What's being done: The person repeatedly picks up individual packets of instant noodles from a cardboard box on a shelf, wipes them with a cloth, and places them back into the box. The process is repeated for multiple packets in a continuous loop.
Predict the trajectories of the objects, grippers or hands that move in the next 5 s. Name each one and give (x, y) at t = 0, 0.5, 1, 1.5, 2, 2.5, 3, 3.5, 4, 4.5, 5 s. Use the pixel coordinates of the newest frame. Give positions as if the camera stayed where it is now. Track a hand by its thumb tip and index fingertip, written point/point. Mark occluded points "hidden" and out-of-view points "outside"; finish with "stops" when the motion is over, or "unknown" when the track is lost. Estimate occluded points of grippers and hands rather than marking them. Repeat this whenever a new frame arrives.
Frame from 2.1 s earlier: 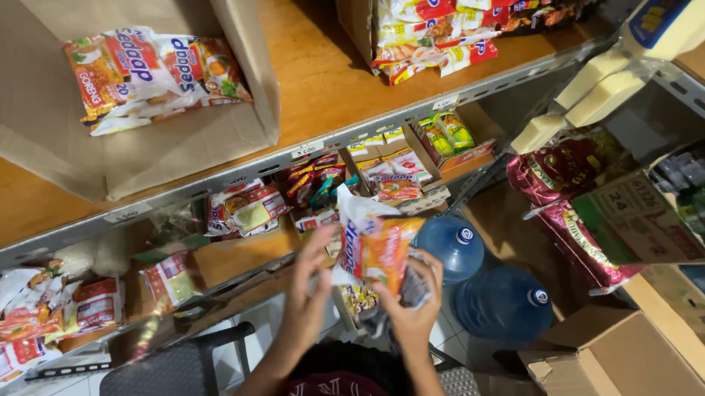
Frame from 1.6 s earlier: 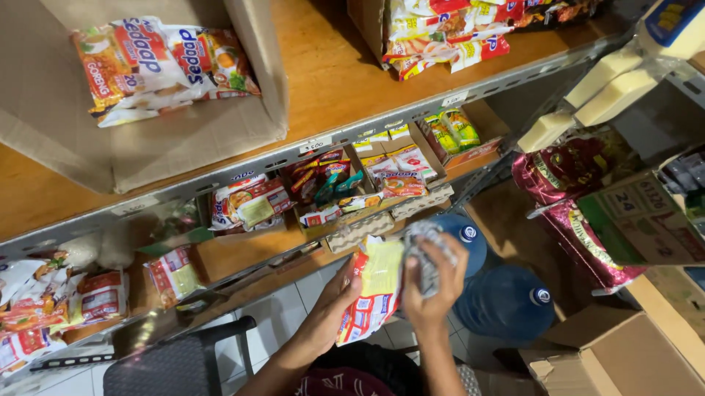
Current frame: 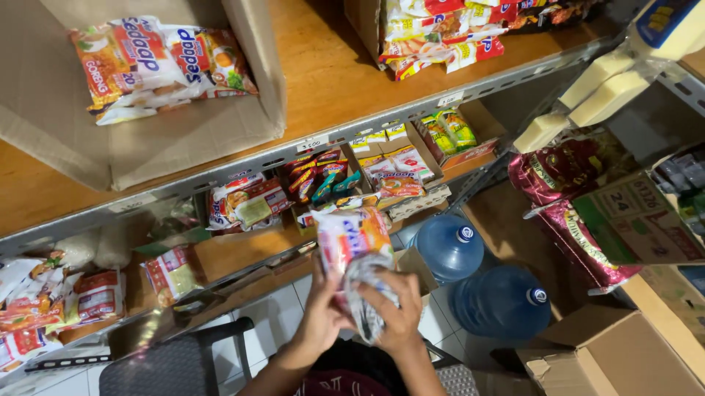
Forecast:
grey checked cloth: (369, 291) (362, 285) (383, 289) (400, 290) (391, 290) (373, 290) (388, 299) (399, 294) (385, 253) (410, 255) (406, 313)
Mie Sedaap noodle packet: (352, 251) (360, 244) (195, 111) (201, 56) (197, 62) (201, 49) stops
Mie Sedaap noodle packet: (311, 218) (311, 218) (311, 218) (311, 218) (311, 218) (311, 218) (311, 218) (302, 209) (351, 260) (365, 253) (371, 260)
left hand: (336, 269)/(334, 243) (344, 274)/(332, 241) (171, 137)/(156, 116) (175, 41)/(150, 9) (188, 48)/(174, 34) (312, 242)/(314, 237) (315, 224)/(319, 208) (298, 224)/(285, 209) (352, 282)/(345, 245) (353, 275)/(339, 240) (332, 274)/(323, 238)
right hand: (337, 312)/(358, 279) (353, 291)/(359, 266) (378, 286)/(383, 269) (393, 285)/(399, 269) (384, 288)/(388, 270) (369, 280)/(368, 264) (382, 290)/(384, 274) (396, 275)/(400, 259) (386, 249)/(389, 229) (400, 264)/(407, 239) (426, 264)/(418, 248)

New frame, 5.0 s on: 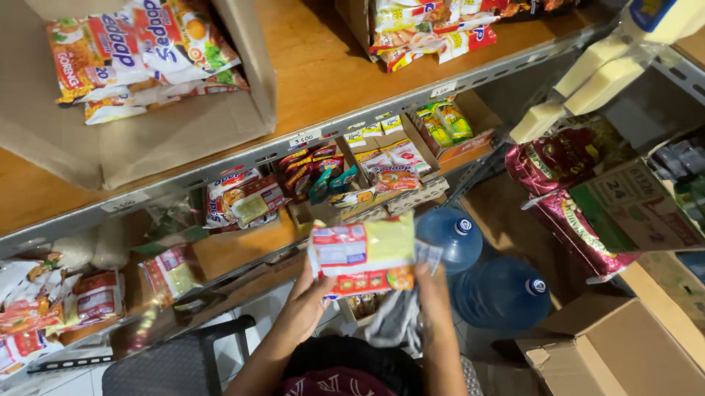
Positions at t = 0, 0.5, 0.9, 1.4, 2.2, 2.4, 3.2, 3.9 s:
grey checked cloth: (402, 308) (356, 285) (358, 298) (365, 296) (381, 246) (339, 295) (412, 267) (351, 297)
Mie Sedaap noodle packet: (363, 255) (340, 234) (351, 248) (369, 245) (349, 255) (338, 237) (359, 274) (347, 259)
left hand: (326, 272)/(316, 235) (342, 276)/(335, 248) (353, 291)/(334, 235) (351, 284)/(354, 257) (317, 268)/(343, 249) (305, 262)/(339, 256) (310, 269)/(342, 253) (325, 243)/(347, 236)
right hand: (420, 258)/(412, 242) (343, 309)/(349, 273) (373, 303)/(382, 276) (352, 309)/(358, 288) (373, 259)/(379, 242) (328, 306)/(332, 284) (416, 240)/(419, 226) (349, 309)/(337, 296)

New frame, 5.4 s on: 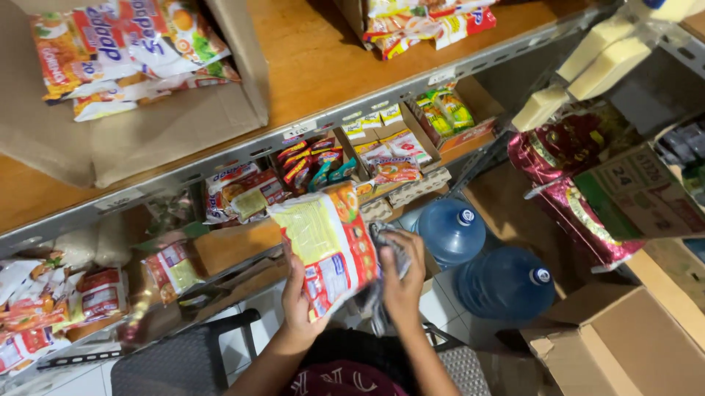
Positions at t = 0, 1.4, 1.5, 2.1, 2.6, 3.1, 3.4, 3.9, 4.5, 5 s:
grey checked cloth: (386, 264) (392, 235) (354, 275) (347, 290) (387, 305) (401, 244) (331, 292) (344, 290) (396, 293) (395, 256)
Mie Sedaap noodle packet: (326, 249) (351, 270) (355, 242) (342, 234) (357, 257) (356, 286) (331, 245) (333, 252) (373, 238) (351, 291)
left hand: (296, 258)/(297, 227) (345, 255)/(351, 229) (334, 251)/(342, 234) (314, 248)/(332, 245) (320, 252)/(301, 223) (338, 273)/(362, 243) (298, 257)/(335, 261) (302, 268)/(338, 263) (374, 287)/(345, 222) (343, 274)/(364, 248)
right hand: (379, 256)/(385, 240) (381, 242)/(403, 217) (342, 285)/(349, 264) (346, 298)/(345, 282) (373, 268)/(382, 241) (390, 237)/(398, 222) (337, 291)/(333, 276) (334, 302)/(342, 277) (375, 278)/(402, 247) (374, 270)/(386, 247)

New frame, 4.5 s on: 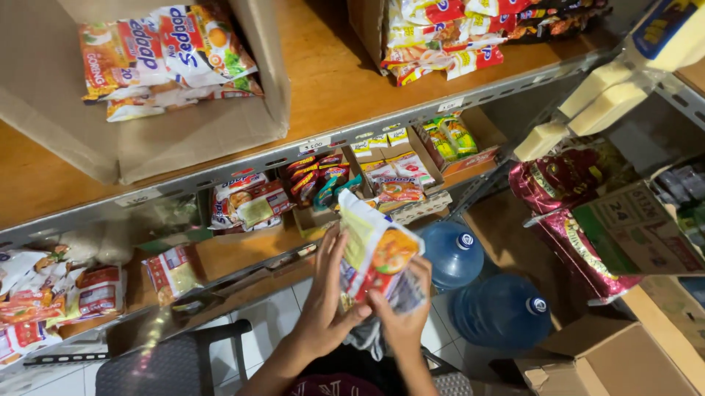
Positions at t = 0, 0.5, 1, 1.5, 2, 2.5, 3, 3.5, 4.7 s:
grey checked cloth: (391, 306) (392, 269) (404, 285) (376, 279) (394, 269) (377, 314) (381, 287) (380, 276) (328, 299)
Mie Sedaap noodle packet: (372, 251) (346, 302) (353, 291) (311, 276) (349, 307) (348, 250) (339, 275) (109, 13) (91, 21)
left hand: (371, 299)/(346, 233) (340, 285)/(361, 262) (321, 281)/(348, 262) (269, 287)/(306, 258) (335, 288)/(342, 255) (304, 259)/(285, 219) (337, 296)/(330, 245) (167, 35)/outside (269, 224)/(261, 200)
right hand: (372, 290)/(399, 261) (372, 282)/(385, 261) (394, 263)/(388, 251) (360, 286)/(366, 272) (370, 270)/(378, 257) (361, 290)/(378, 262) (368, 281)/(375, 265) (372, 281)/(377, 269) (314, 287)/(323, 264)

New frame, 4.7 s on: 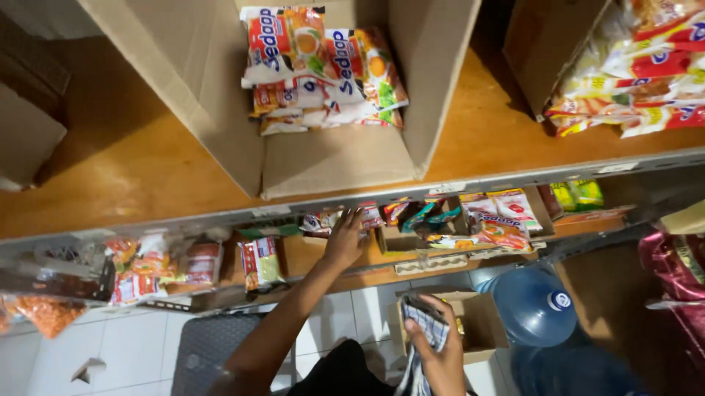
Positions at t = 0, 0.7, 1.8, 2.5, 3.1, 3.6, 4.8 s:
grey checked cloth: (422, 341) (395, 352) (434, 326) (444, 339) (374, 335) (346, 331) (408, 287)
Mie Sedaap noodle packet: (358, 218) (366, 226) (422, 291) (368, 288) (388, 287) (356, 281) (354, 321)
left hand: (364, 236)/(363, 210) (376, 234)/(371, 214) (397, 291)/(424, 290) (318, 310)/(365, 251) (361, 300)/(391, 284) (331, 295)/(366, 277) (333, 314)/(370, 279)
right hand: (409, 323)/(422, 302) (391, 352)/(408, 333) (424, 347)/(428, 330) (434, 352)/(443, 332) (362, 360)/(365, 343) (331, 355)/(338, 335) (390, 304)/(397, 283)

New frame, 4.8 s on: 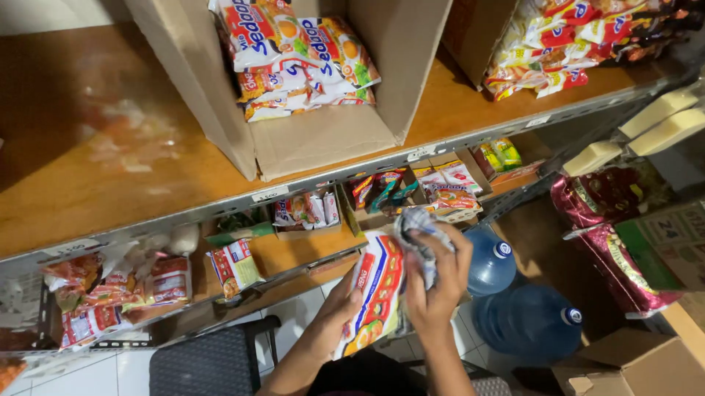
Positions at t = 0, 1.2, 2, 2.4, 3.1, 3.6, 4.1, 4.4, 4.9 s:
grey checked cloth: (419, 247) (389, 331) (317, 311) (370, 267) (387, 310) (405, 250) (393, 255) (348, 304) (391, 302)
Mie Sedaap noodle packet: (372, 293) (355, 268) (318, 263) (329, 283) (358, 257) (359, 299) (349, 294) (335, 265) (356, 251)
left hand: (354, 289)/(373, 256) (320, 265)/(317, 232) (285, 274)/(329, 259) (300, 292)/(328, 273) (323, 270)/(301, 228) (329, 282)/(364, 274) (315, 279)/(351, 264) (304, 262)/(348, 254) (327, 270)/(306, 222)
right hand: (406, 267)/(410, 246) (385, 287)/(386, 275) (316, 335)/(318, 319) (353, 291)/(362, 269) (361, 288)/(382, 262) (384, 269)/(391, 245) (384, 272)/(395, 252) (337, 322)/(340, 307) (370, 286)/(385, 264)

